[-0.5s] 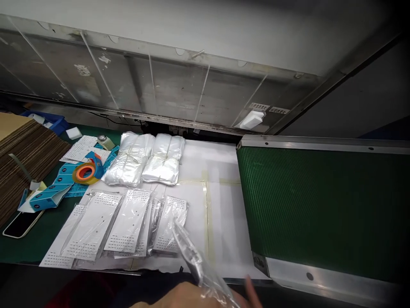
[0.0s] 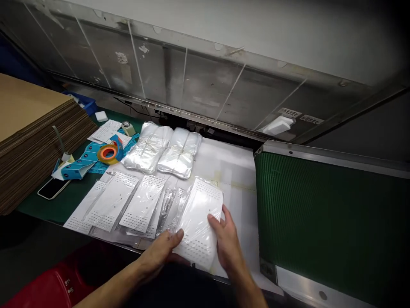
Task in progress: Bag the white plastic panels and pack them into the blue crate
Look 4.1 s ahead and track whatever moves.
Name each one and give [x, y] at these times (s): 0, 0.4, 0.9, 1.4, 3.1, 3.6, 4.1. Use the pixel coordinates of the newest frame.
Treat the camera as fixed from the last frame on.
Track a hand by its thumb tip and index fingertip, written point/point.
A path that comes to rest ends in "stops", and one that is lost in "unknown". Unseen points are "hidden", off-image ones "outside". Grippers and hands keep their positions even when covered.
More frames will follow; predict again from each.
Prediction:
white panel in clear bag: [200, 222] [187, 217] [180, 214] stops
white perforated plastic panel: hidden hidden hidden outside [342, 272] [223, 233] [218, 227]
left hand: [183, 232]/[191, 233] [166, 230]/[171, 231] unknown
right hand: [215, 213]/[223, 202] [192, 213]/[193, 207] [232, 263]/[225, 258] outside [376, 246]/[346, 225] [235, 234]/[240, 228] [231, 227]/[239, 227]

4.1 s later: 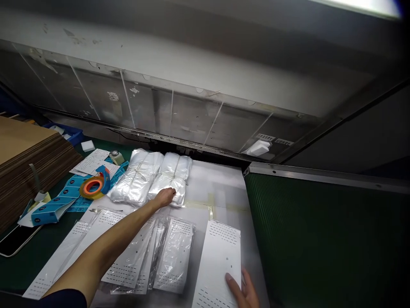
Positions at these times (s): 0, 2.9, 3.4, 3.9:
white perforated plastic panel: [218, 267] outside outside [223, 305]
clear plastic bag: [169, 188] [198, 306] outside outside
left hand: [177, 197]/[176, 194] [187, 285]/[194, 276] outside/[223, 276] unknown
right hand: [232, 267]/[240, 262] [225, 306]/[218, 293] unknown

